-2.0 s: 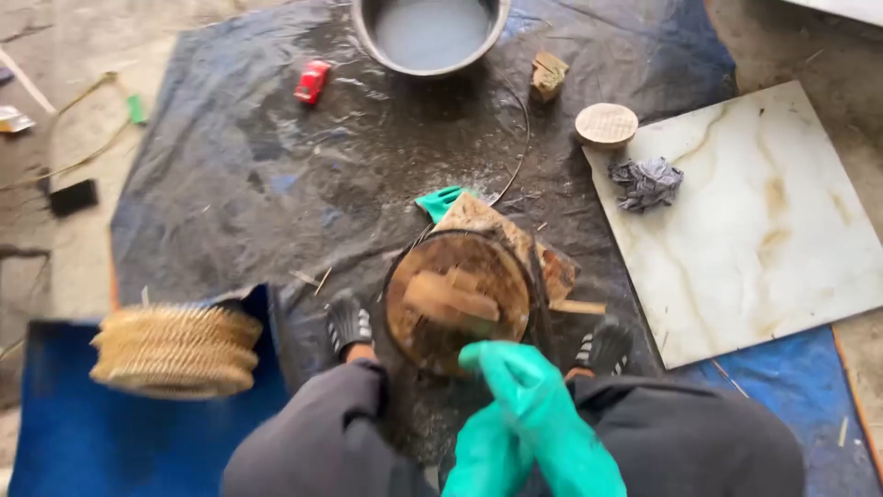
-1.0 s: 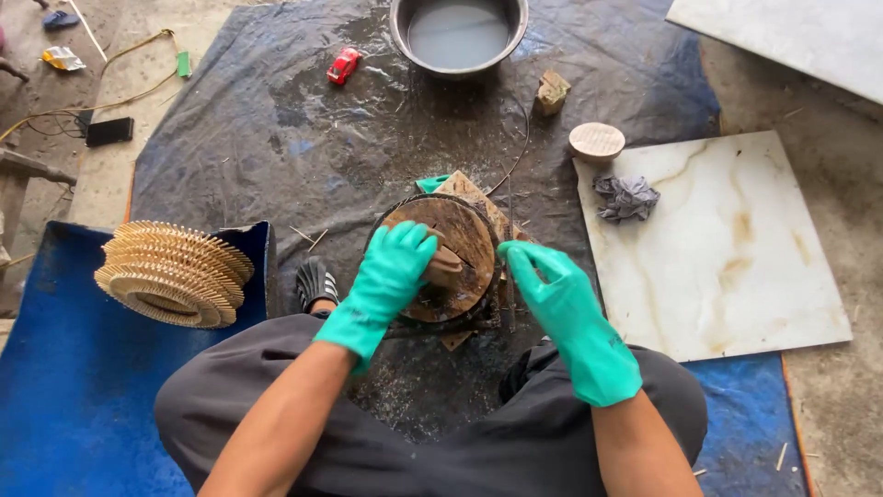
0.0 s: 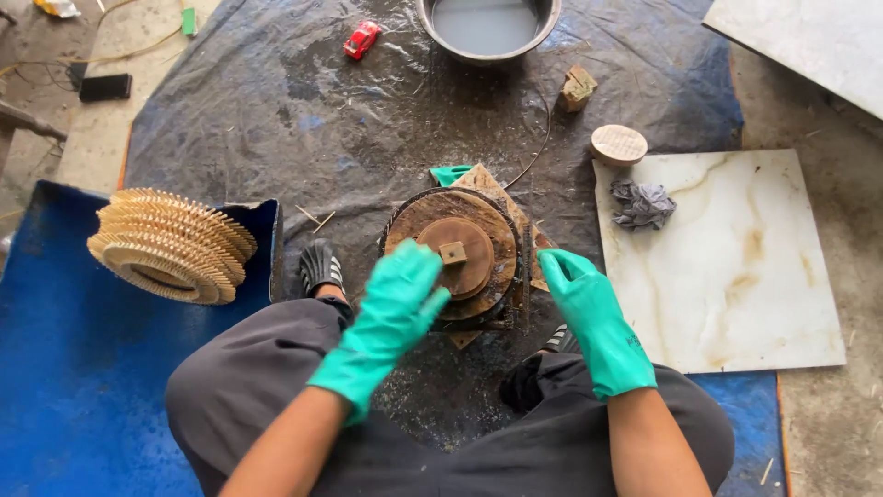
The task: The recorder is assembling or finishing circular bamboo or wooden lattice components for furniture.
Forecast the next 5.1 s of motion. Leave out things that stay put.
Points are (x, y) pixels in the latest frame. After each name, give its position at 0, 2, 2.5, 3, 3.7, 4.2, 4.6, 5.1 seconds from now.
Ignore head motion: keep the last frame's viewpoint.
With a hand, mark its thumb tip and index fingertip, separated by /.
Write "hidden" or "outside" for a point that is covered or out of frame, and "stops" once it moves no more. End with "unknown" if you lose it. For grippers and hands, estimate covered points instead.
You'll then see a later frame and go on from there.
spoked bamboo lattice ring: hidden (163, 353) (378, 255) (484, 254) (455, 266) (451, 260) stops
long flat metal bar: (526, 279) hidden (569, 311) (577, 302) (530, 272) (523, 254) (524, 252) (531, 258)
left hand: (438, 292)/(432, 250) (189, 335)/(165, 333) (432, 350)/(408, 271) (445, 327)/(407, 251) (396, 273)/(383, 260) (393, 268)/(385, 262) (391, 270)/(383, 265) (468, 273)/(457, 232)

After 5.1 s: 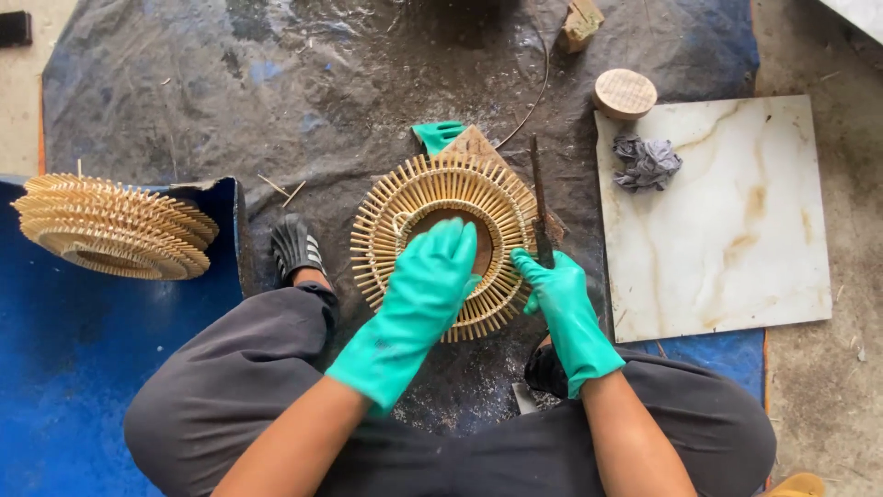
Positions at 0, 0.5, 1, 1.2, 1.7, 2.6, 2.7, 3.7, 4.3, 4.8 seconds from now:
round wooden mold with square peg: (459, 242) (465, 247) (459, 238) (448, 233) (440, 243) (446, 233) (445, 233) (444, 233) (441, 228) (447, 233)
long flat metal bar: (545, 253) (544, 262) (560, 259) (578, 258) (645, 264) (529, 364) (533, 361) (553, 385) (546, 373) (541, 367)
left hand: (471, 268)/(458, 224) (478, 286)/(464, 211) (470, 288)/(467, 219) (477, 263)/(433, 199) (443, 283)/(448, 230) (453, 272)/(441, 198) (455, 275)/(440, 203) (449, 280)/(433, 220) (447, 273)/(454, 215) (450, 271)/(469, 204)
right hand: (515, 254)/(528, 263) (517, 256)/(522, 264) (551, 249)/(543, 276) (592, 250)/(555, 265) (650, 268)/(623, 254) (530, 325)/(519, 295) (530, 325)/(518, 298) (559, 347)/(549, 320) (547, 336)/(535, 311) (544, 331)/(536, 301)

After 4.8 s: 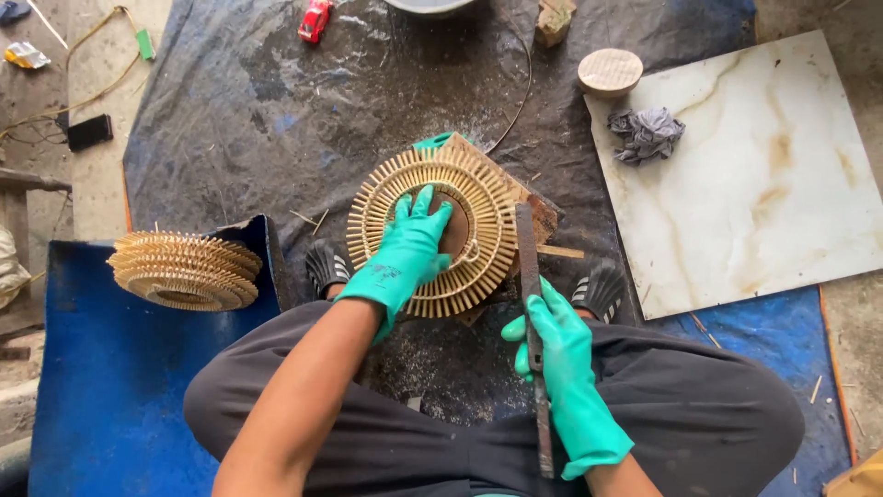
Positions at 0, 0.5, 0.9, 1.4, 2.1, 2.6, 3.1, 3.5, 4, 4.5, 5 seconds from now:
long flat metal bar: (535, 340) (525, 328) (522, 343) (546, 361) (537, 344) (542, 342) (540, 340) (538, 345) (535, 342) (530, 341) (538, 346)
left hand: (445, 261)/(453, 196) (450, 264)/(452, 206) (460, 248)/(441, 193) (455, 248)/(443, 195) (464, 257)/(439, 198) (456, 261)/(461, 212) (454, 265)/(457, 212) (456, 271)/(453, 216) (459, 269)/(457, 217) (452, 273)/(459, 217) (438, 275)/(462, 234)
right hand: (531, 303)/(527, 277) (519, 297)/(511, 273) (511, 305)/(506, 284) (537, 317)/(528, 295) (521, 300)/(511, 281) (527, 301)/(518, 281) (534, 304)/(526, 284) (521, 307)/(512, 286) (527, 300)/(518, 279) (533, 295)/(530, 274) (521, 302)/(513, 280)

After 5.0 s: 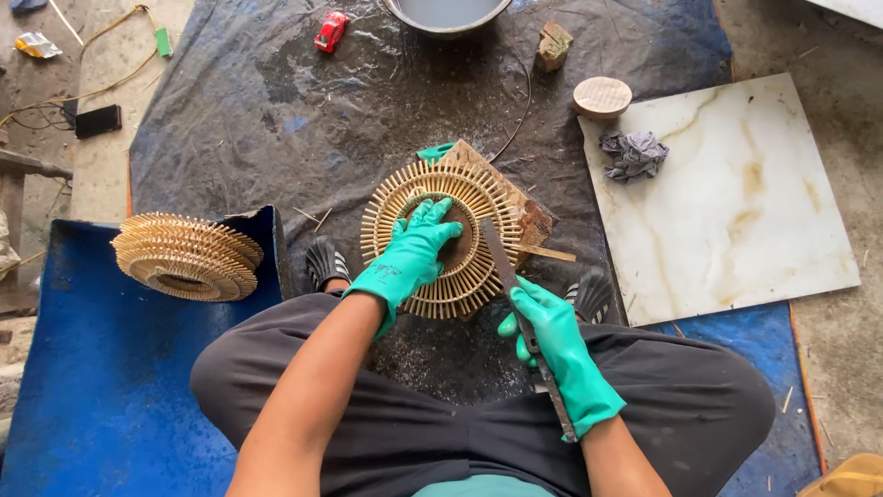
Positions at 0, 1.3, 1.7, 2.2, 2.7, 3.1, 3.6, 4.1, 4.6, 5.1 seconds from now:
round wooden mold with square peg: (443, 233) (420, 219) stops
spoked bamboo lattice ring: (441, 239) (440, 232) (424, 225) (422, 227) (418, 221) (426, 224) (421, 220) (413, 215) (384, 152) (424, 231)
long flat metal bar: (530, 331) hidden (499, 249) stops
left hand: (435, 271)/(459, 234) (387, 265)/(381, 266) (414, 226)/(397, 197) (419, 212)/(402, 183) (414, 210)/(401, 196) (381, 215)/(380, 203) (380, 222)/(379, 208) (426, 274)/(402, 220) (331, 198)/(343, 160) (351, 246)/(351, 235)
right hand: (513, 294)/(506, 275) (550, 186)/(549, 192) (463, 210)/(489, 230) (431, 190)/(466, 204) (426, 186)/(457, 196) (453, 144)/(476, 174) (446, 186)/(477, 203) (476, 150)/(494, 168) (512, 164)/(528, 170) (479, 203)/(488, 216)

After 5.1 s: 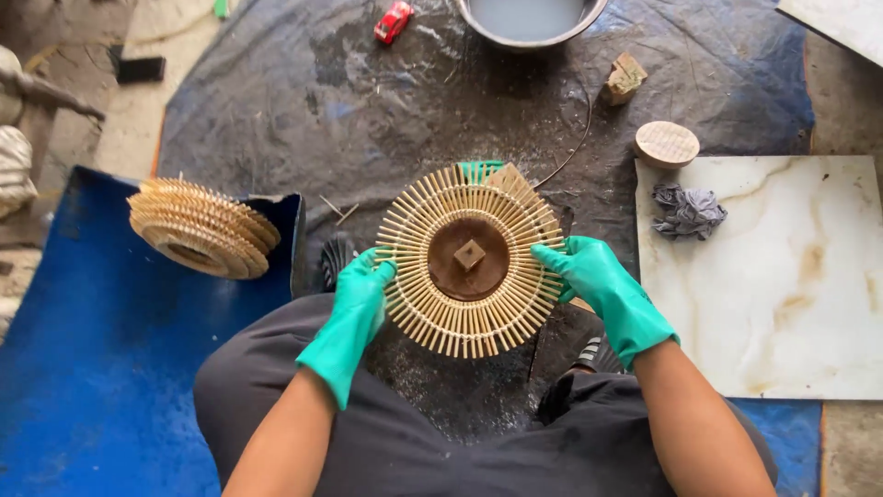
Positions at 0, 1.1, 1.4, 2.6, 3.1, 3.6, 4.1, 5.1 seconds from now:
spoked bamboo lattice ring: (469, 260) (470, 250) (474, 255) (464, 276) (471, 266) (457, 272) (461, 280) (468, 293)
left hand: (391, 259)/(394, 247) (486, 297)/(468, 216) (476, 298)/(467, 217) (349, 220)/(402, 230) (400, 239)/(404, 251) (386, 265)/(372, 276) (392, 267)/(377, 282) (472, 227)/(475, 224)
right hand: (536, 247)/(540, 260) (529, 254)/(539, 265) (533, 263)/(540, 283) (556, 241)/(550, 254) (562, 225)/(557, 230) (585, 216)/(583, 220) (566, 207)/(567, 232) (494, 229)/(513, 242)

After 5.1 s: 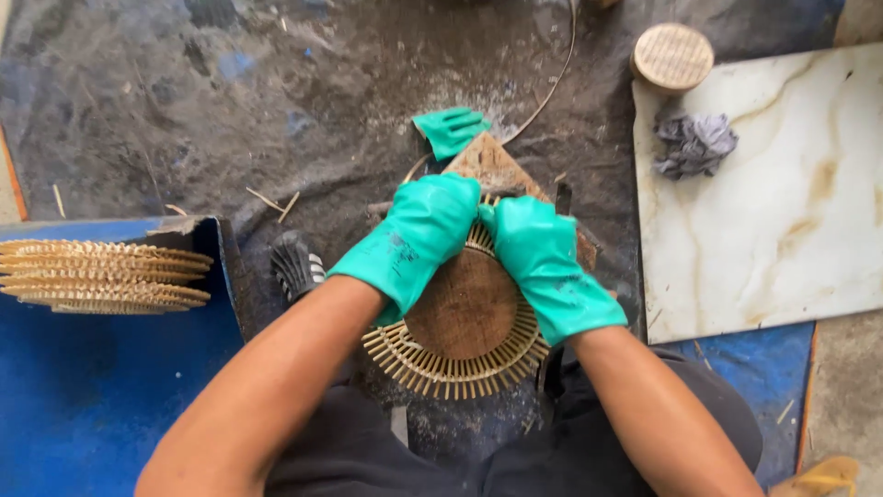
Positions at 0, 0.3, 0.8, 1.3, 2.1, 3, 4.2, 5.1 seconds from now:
spoked bamboo lattice ring: (461, 301) (468, 306) (476, 293) (485, 298) (462, 295) (460, 310) (464, 295) (466, 297)
left hand: (453, 214)/(456, 208) (458, 218)/(460, 207) (479, 213)/(456, 197) (442, 205)/(428, 201) (417, 232)/(398, 228) (417, 239)/(398, 239) (432, 284)/(391, 236) (448, 276)/(405, 218)
right hand: (482, 214)/(508, 227) (479, 217)/(505, 226) (486, 208)/(511, 215) (536, 200)/(558, 198) (433, 213)/(464, 212) (437, 229)/(460, 222) (530, 178)/(553, 187) (538, 199)/(562, 216)

